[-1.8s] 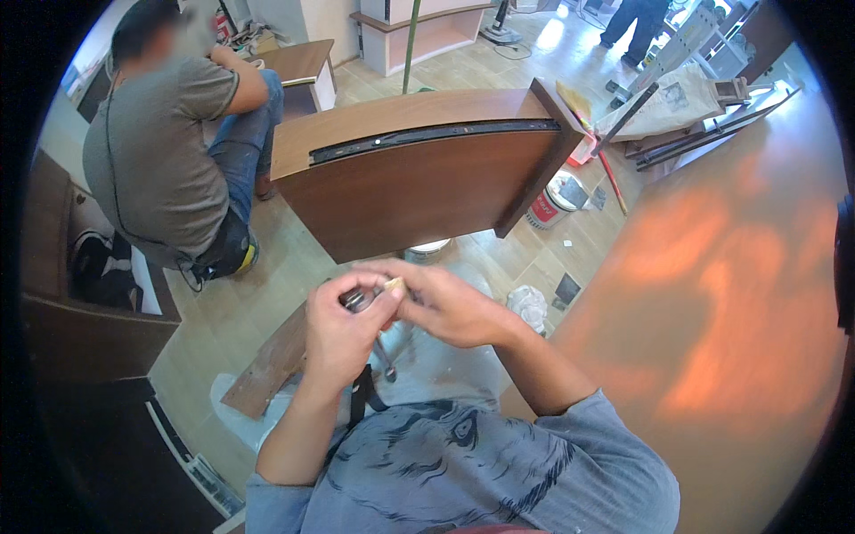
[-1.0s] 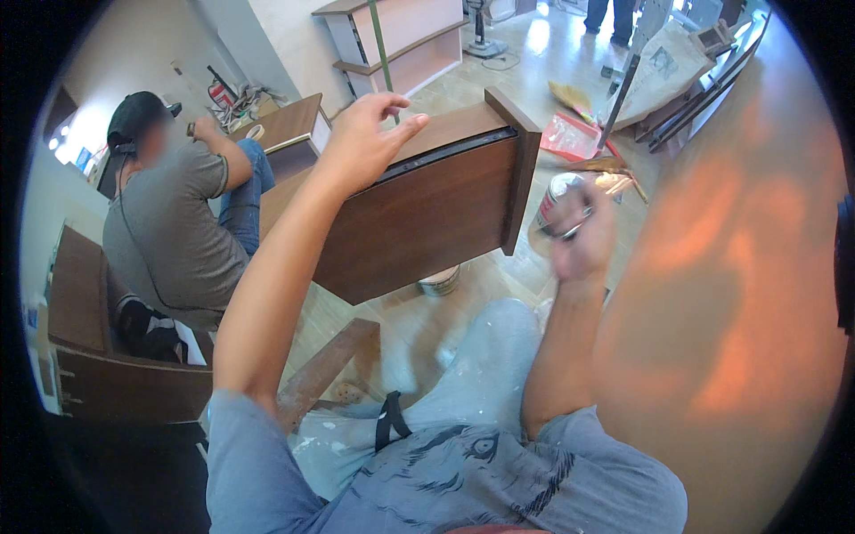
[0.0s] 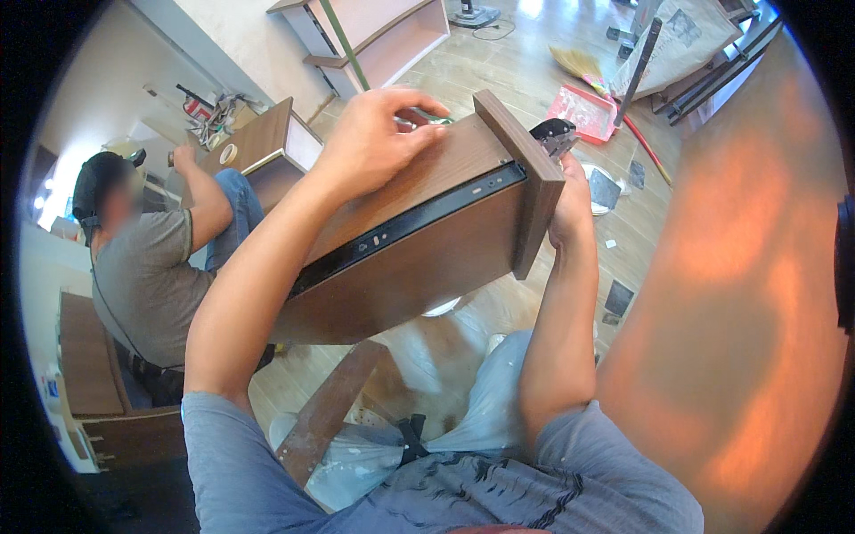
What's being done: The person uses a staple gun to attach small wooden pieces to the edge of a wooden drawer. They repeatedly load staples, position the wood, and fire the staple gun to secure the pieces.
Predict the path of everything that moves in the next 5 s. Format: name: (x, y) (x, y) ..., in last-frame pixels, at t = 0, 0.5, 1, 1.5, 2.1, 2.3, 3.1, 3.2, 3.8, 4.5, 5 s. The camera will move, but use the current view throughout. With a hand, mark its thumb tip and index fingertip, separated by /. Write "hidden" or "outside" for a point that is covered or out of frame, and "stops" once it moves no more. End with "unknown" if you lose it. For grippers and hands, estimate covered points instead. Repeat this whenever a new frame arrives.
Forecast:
chrome and black staple gun: (554, 139) (538, 129) stops
left hand: (436, 132)/(434, 118) (457, 135)/(471, 127) (461, 134)/(469, 124) (463, 127)/(463, 126) (464, 128)/(461, 121) (468, 128)/(466, 120) (466, 128)/(468, 119) (469, 129)/(470, 121) (471, 129)/(468, 118) (461, 127)/(465, 119) (466, 134)/(461, 130)
right hand: (537, 144)/(531, 145) (519, 134)/(517, 137) (520, 141)/(513, 147) (519, 141)/(511, 149) (519, 141)/(514, 149) (518, 140)/(513, 145) (518, 141)/(513, 147) stops

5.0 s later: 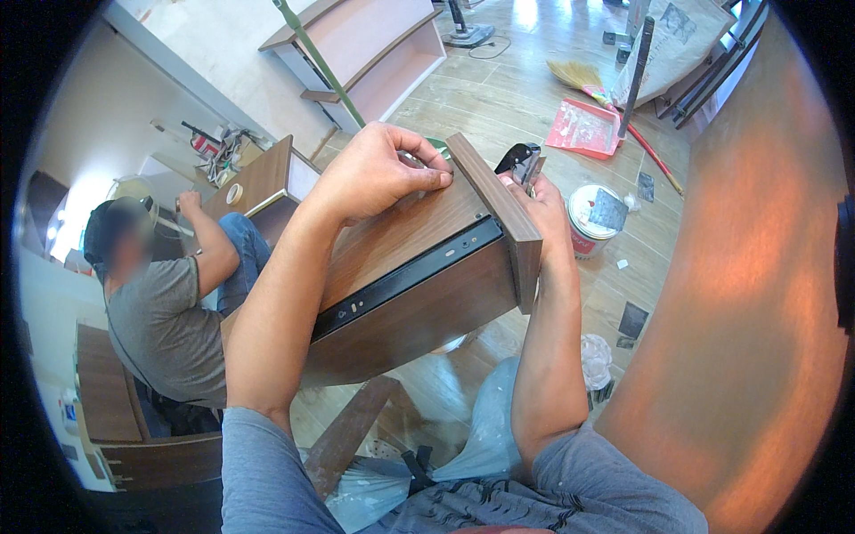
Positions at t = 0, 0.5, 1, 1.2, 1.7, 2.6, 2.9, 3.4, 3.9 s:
left hand: (445, 181)/(441, 177) (446, 180)/(437, 178) (443, 177)/(441, 176) (444, 175)/(440, 175) (444, 176)/(436, 173) (451, 177)/(441, 171) (444, 174)/(443, 170) (449, 170)/(438, 160) (457, 175)/(454, 166)

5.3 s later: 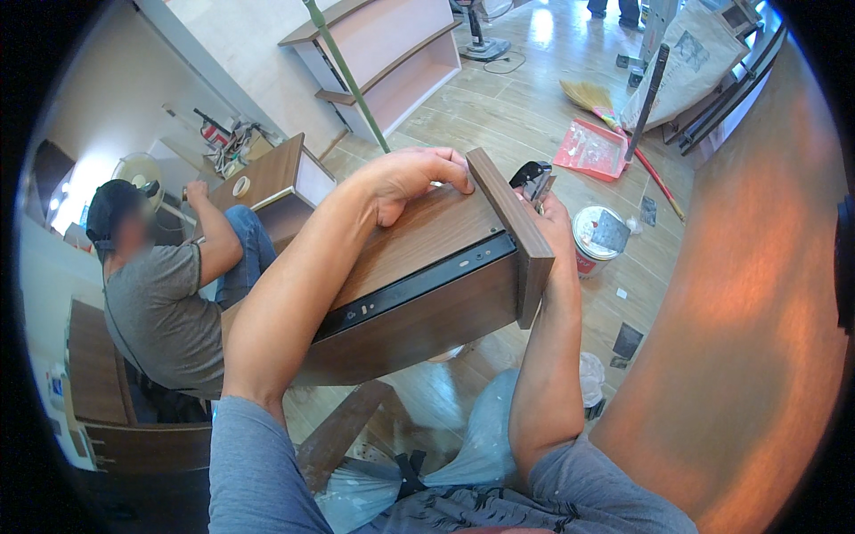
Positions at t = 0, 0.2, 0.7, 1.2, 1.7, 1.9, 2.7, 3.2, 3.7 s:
left hand: (470, 190)/(467, 175) (466, 189)/(465, 172) (463, 188)/(463, 173) (469, 187)/(466, 176) (469, 192)/(467, 173) (468, 192)/(467, 171) (488, 230)/(480, 228) (486, 225)/(483, 223) (491, 222)/(484, 221)

